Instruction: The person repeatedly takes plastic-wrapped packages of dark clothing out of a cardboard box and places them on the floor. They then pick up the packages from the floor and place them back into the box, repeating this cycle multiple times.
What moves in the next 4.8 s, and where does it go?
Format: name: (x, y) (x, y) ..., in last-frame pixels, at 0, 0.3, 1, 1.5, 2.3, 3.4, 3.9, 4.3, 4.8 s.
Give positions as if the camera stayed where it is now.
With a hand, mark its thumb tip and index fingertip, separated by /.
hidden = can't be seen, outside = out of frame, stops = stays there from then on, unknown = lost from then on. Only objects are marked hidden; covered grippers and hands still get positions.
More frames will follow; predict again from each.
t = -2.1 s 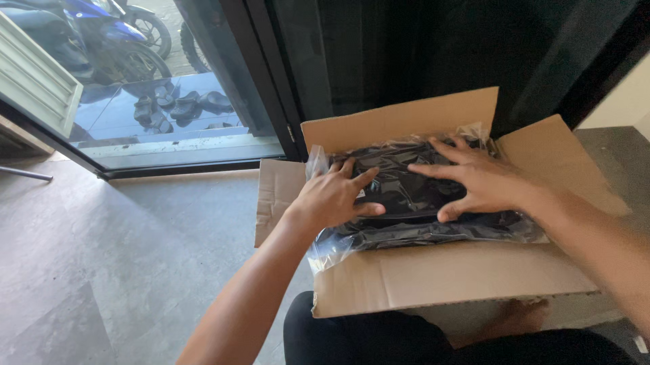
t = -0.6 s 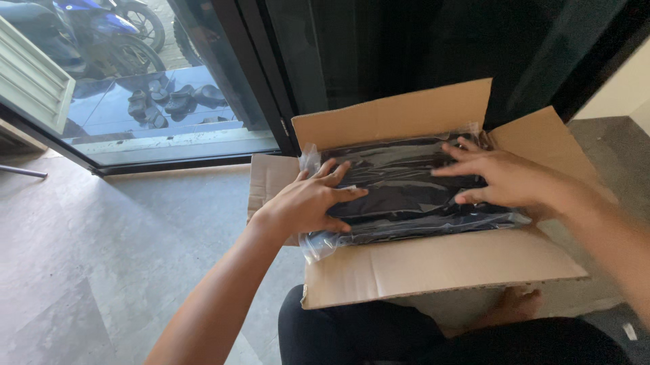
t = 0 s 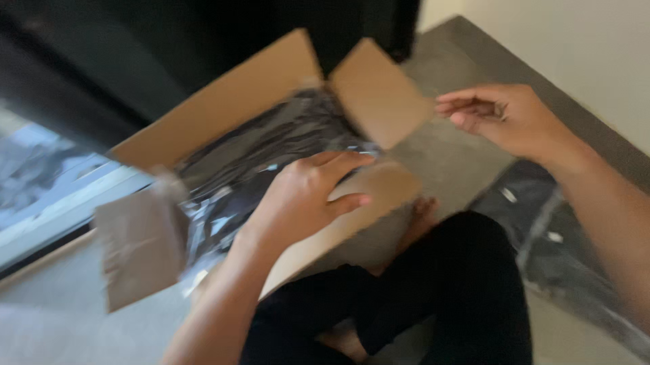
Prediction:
dark garment in clear bag with small square sticker: (579, 248) (579, 248) (615, 289) (590, 252) (602, 259) (616, 266) (604, 260) (598, 261) (593, 260)
left hand: (370, 205)/(371, 165) (566, 208)/(572, 182) (537, 257)/(524, 232) (506, 204)/(503, 200) (536, 204)/(528, 194) (543, 202)/(541, 204) (533, 205)/(529, 206) (511, 206)/(505, 208) (505, 209)/(495, 210)
right hand: (456, 126)/(440, 108) (640, 209)/(626, 200) outside outside outside (581, 208)/(565, 181) (589, 181)/(595, 180) (599, 176)/(604, 179) outside

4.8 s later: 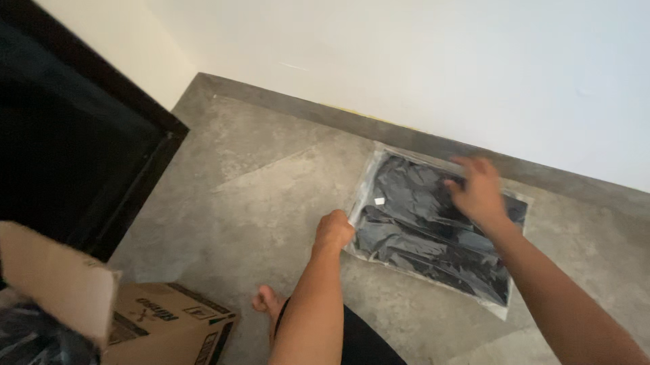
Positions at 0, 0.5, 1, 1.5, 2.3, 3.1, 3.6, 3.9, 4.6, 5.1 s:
dark garment in clear bag with small square sticker: (437, 228) (438, 232) (441, 232) (439, 231) (439, 234) (451, 221) (425, 201) (300, 219) outside outside
left hand: (348, 231)/(345, 233) (359, 222)/(358, 223) (370, 202)/(371, 206) (369, 212)/(368, 210) (370, 209)/(369, 205) (367, 192)/(366, 189) (281, 171)/(299, 165) (7, 278)/(69, 228) outside outside
right hand: (450, 188)/(456, 166) (513, 249)/(527, 245) (509, 241)/(501, 231) (502, 241)/(501, 230) (504, 238)/(504, 221) (528, 249)/(508, 234) (559, 206)/(519, 185) (439, 174)/(421, 158) (31, 316)/(10, 304) (26, 351)/outside

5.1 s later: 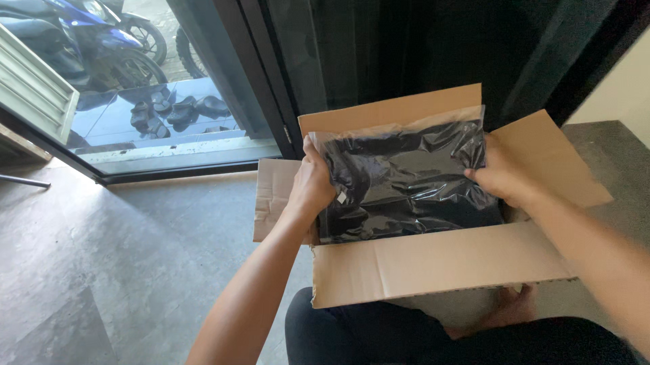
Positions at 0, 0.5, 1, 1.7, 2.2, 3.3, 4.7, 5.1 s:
dark garment in clear bag with small square sticker: (404, 180) (407, 190) (399, 200) (407, 206) (395, 214) (400, 207) (401, 193) (401, 193)
left hand: (331, 190)/(308, 142) (337, 188)/(314, 131) (354, 243)/(349, 241) (362, 236)/(368, 203) (352, 232)/(371, 216) (381, 231)/(360, 212) (437, 222)/(435, 205) outside
right hand: (467, 175)/(473, 142) (465, 187)/(484, 131) (456, 245)/(442, 238) (449, 224)/(444, 214) (458, 253)/(408, 208) (443, 239)/(417, 218) (487, 209)/(472, 191) outside

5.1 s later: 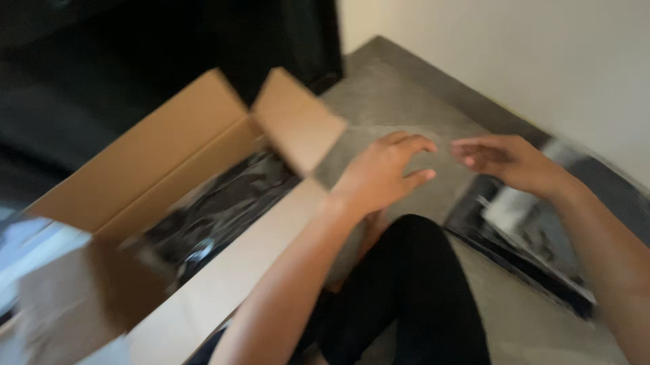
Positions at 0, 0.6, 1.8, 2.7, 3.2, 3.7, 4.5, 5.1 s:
dark garment in clear zip bag with white label: (579, 218) (618, 241) (616, 241) (611, 247) (595, 246) (600, 244) (534, 133) (194, 165)
left hand: (429, 180)/(433, 155) (519, 213)/(498, 191) (496, 197)/(497, 198) (525, 193)/(519, 198) (508, 185)/(512, 183) (514, 197)/(518, 176) (428, 96)/(431, 55) (88, 186)/(83, 128)
right hand: (469, 168)/(454, 153) outside outside outside outside/(641, 285) (637, 336)/outside (608, 184)/(620, 171) (337, 116)/(320, 64)

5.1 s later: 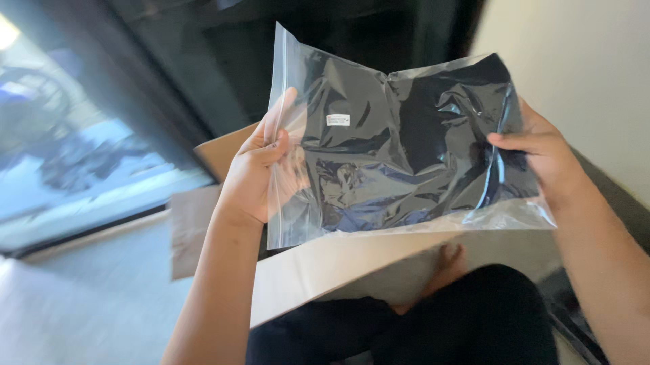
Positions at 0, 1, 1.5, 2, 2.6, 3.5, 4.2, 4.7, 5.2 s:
dark garment in clear zip bag with white label: (406, 147) (325, 198) (324, 199) (316, 198) (316, 201) (329, 200) (329, 203) (326, 201) (325, 199)
left hand: (292, 141)/(292, 98) (250, 217)/(243, 171) (266, 223)/(268, 223) (295, 255)/(298, 238) (275, 239)/(287, 245) (310, 248)/(304, 191) (311, 257)/(322, 210) (311, 251)/(320, 206) (310, 248)/(320, 202)
right hand: (489, 145)/(481, 98) (380, 184)/(370, 142) (393, 189)/(357, 166) (382, 222)/(361, 215) (378, 220)/(381, 223) (377, 226)/(337, 193) (382, 233)/(336, 205) (371, 228)/(332, 196) (372, 228)/(340, 211)

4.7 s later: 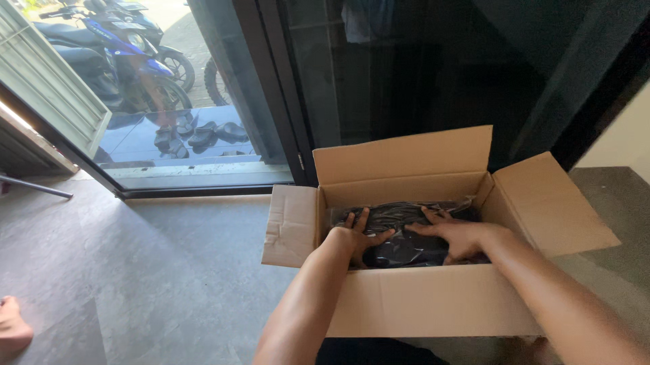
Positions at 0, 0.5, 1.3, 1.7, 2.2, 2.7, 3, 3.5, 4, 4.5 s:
left hand: (373, 279)/(392, 237) (372, 276)/(394, 234) (386, 253)/(390, 230) (406, 246)/(405, 227) (553, 286)/(554, 262) outside outside outside outside outside
right hand: (446, 277)/(410, 232) (446, 278)/(414, 249) (440, 254)/(428, 238) (444, 242)/(436, 227) (596, 259)/(581, 234) outside outside outside outside outside

